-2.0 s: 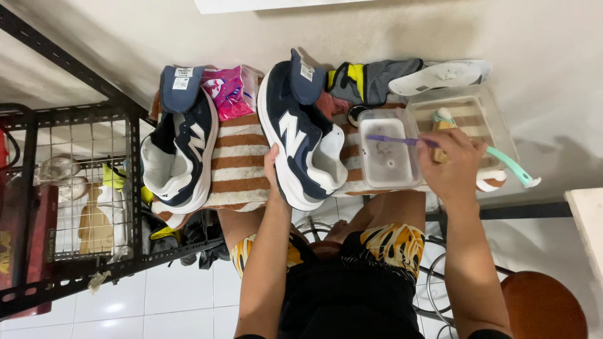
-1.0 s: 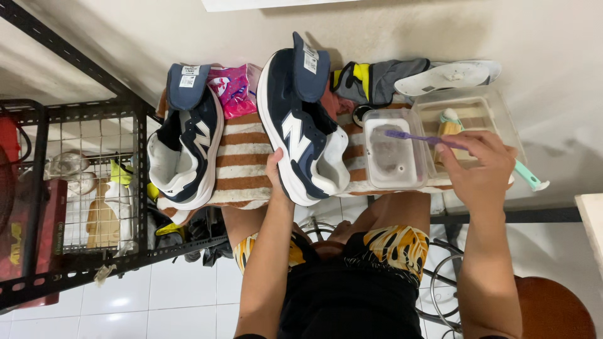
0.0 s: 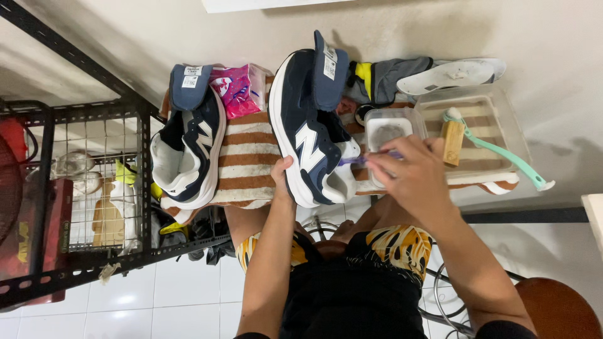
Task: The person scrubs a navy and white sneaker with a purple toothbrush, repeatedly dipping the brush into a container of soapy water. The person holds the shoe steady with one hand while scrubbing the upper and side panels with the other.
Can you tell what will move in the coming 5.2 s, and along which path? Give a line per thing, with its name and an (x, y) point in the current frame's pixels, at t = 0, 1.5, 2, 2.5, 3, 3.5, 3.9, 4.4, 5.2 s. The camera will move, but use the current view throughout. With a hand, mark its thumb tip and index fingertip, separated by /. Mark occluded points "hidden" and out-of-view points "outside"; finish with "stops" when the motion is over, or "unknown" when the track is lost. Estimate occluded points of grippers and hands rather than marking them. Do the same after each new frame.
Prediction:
navy and white sneaker: (310, 126) (306, 126) (301, 127) (300, 127) (307, 130) (309, 132) (290, 125) (296, 122) (320, 119)
purple toothbrush: (373, 157) (378, 166) (371, 184) (374, 176) (377, 166) (406, 138) (415, 154) (414, 154) (375, 189)
left hand: (293, 163)/(306, 145) (293, 170)/(301, 149) (282, 167)/(296, 143) (279, 164)/(296, 141) (282, 157)/(300, 141) (284, 153)/(300, 139) (269, 153)/(295, 137) (291, 163)/(300, 144) (309, 174)/(307, 128)
right hand: (372, 168)/(372, 169) (389, 173)/(389, 173) (379, 193)/(378, 189) (383, 183)/(381, 179) (386, 172)/(386, 168) (417, 145)/(420, 145) (429, 161)/(425, 161) (429, 166)/(429, 159) (377, 198)/(366, 200)

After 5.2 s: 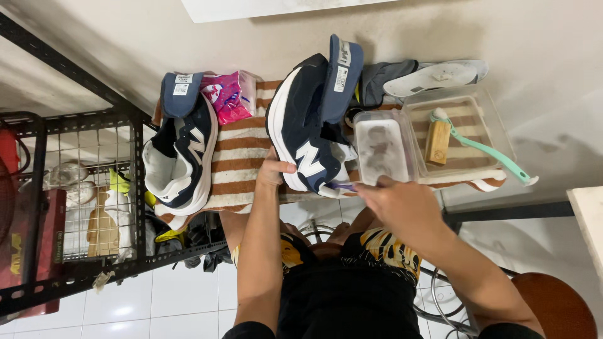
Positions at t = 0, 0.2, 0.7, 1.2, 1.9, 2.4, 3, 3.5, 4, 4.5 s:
navy and white sneaker: (309, 122) (301, 121) (294, 122) stops
purple toothbrush: (362, 188) (360, 183) (361, 187) (364, 176) (370, 170) (362, 174) (406, 157) (363, 170) (352, 174) (368, 170)
left hand: (300, 176)/(297, 132) (295, 174)/(294, 132) (292, 174)/(293, 134) (287, 173)/(292, 137) (285, 171)/(291, 133) (286, 171)/(292, 134) (283, 172)/(292, 146) (287, 172)/(291, 134) stops
right hand: (364, 197)/(354, 200) (363, 194)/(353, 190) (369, 198)/(356, 197) (384, 184)/(370, 187) (384, 170)/(379, 171) (375, 174)/(370, 176) (418, 164)/(413, 159) (370, 173)/(374, 171) (356, 175)/(361, 177) (371, 167)/(378, 173)

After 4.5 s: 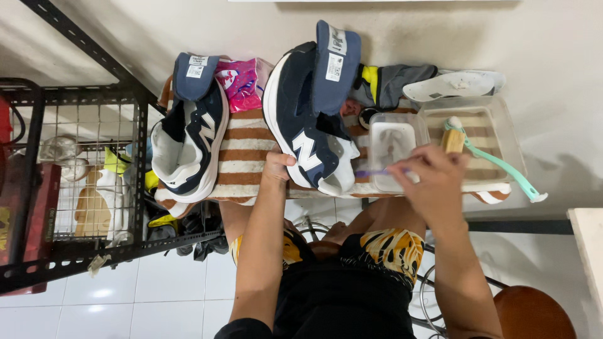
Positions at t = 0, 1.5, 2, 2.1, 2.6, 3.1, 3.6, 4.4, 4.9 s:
navy and white sneaker: (308, 115) (309, 115) (310, 117) (308, 113) (305, 119) (290, 115) (286, 107) (302, 93) (309, 97)
purple toothbrush: (388, 171) (376, 183) (372, 174) (388, 156) (376, 172) (415, 155) (419, 167) (366, 146) (351, 147)
left hand: (299, 168)/(306, 132) (296, 165)/(310, 127) (295, 165)/(311, 128) (295, 164)/(310, 127) (294, 173)/(297, 131) (262, 134)/(266, 91) (262, 85)/(267, 38) (287, 5)/(303, 20) (329, 46)/(329, 42)
right hand: (391, 168)/(399, 175) (382, 164)/(393, 179) (383, 154)/(393, 170) (407, 137)/(414, 157) (379, 163)/(390, 178) (424, 169)/(428, 163) (428, 180)/(429, 174) (390, 179)/(375, 156) (381, 174)/(346, 145)

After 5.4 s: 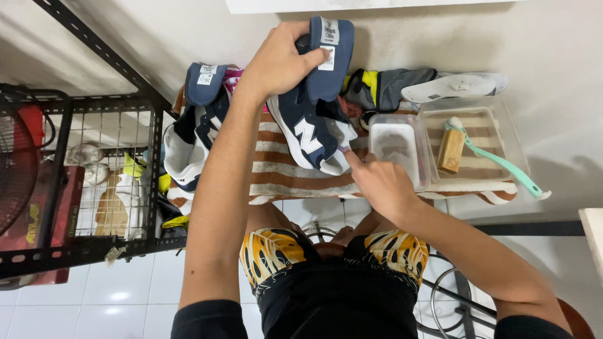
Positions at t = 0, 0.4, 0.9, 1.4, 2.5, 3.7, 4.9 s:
navy and white sneaker: (308, 102) (306, 103) (311, 102) (308, 101) (313, 106) (320, 116) (308, 106)
purple toothbrush: (349, 153) (354, 167) (359, 168) (354, 153) (351, 157) (345, 179) (355, 182)
left hand: (324, 57)/(329, 55) (318, 61)/(330, 54) (329, 61)/(339, 56) (325, 58)/(337, 50) (333, 69)/(345, 60) (345, 83)/(344, 76) (322, 67)/(330, 58)
right hand: (369, 179)/(348, 153) (369, 182)/(356, 175) (367, 182)/(361, 176) (354, 163)/(378, 179) (378, 182)/(355, 156) (371, 200)/(345, 174) (376, 209)/(365, 182)

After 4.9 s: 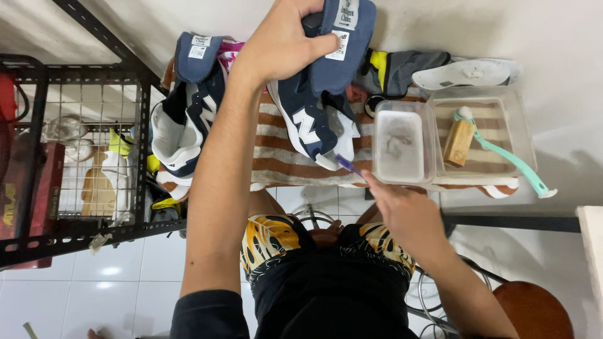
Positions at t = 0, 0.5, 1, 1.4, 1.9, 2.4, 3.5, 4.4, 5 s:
purple toothbrush: (358, 172) (356, 185) (363, 188) (369, 188) (348, 182) (375, 179) (366, 153) (387, 147) (426, 141)
left hand: (334, 45)/(342, 35) (335, 53)/(340, 36) (333, 50)/(338, 36) (325, 51)/(327, 42) (335, 53)/(340, 41) (328, 52)/(333, 46) (344, 47)/(359, 41) (336, 44)/(345, 38) (333, 45)/(343, 41)
right hand: (379, 202)/(369, 173) (369, 204)/(364, 192) (379, 206)/(374, 196) (386, 203)/(380, 193) (361, 200)/(358, 194) (391, 194)/(388, 186) (385, 135)/(389, 161) (408, 128)/(413, 156) (446, 127)/(458, 148)

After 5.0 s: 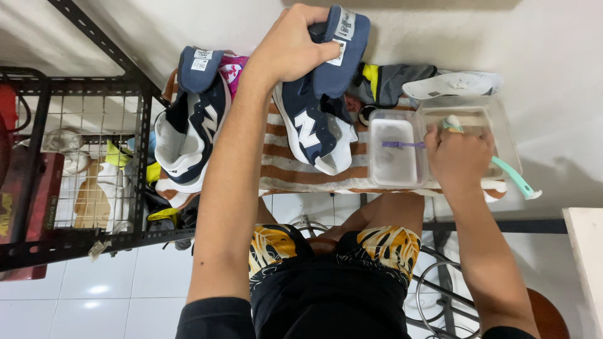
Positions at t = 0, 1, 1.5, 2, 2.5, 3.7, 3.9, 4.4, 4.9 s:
purple toothbrush: (417, 145) (415, 152) (368, 155) (369, 156) (377, 156) (379, 142) (372, 149) (384, 140) (385, 134)
left hand: (331, 53)/(339, 50) (338, 52)/(344, 48) (350, 53)/(347, 46) (342, 51)/(335, 45) (337, 55)/(342, 52) (338, 53)/(347, 49) (339, 54)/(347, 51) (342, 54)/(346, 52) (350, 51)/(349, 29)
right hand: (436, 131)/(448, 151) (438, 136)/(436, 162) (382, 135)/(390, 160) (389, 137)/(398, 165) (393, 137)/(392, 149) (397, 124)/(399, 146) (390, 128)/(391, 149) (409, 123)/(412, 139) (407, 119)/(414, 137)

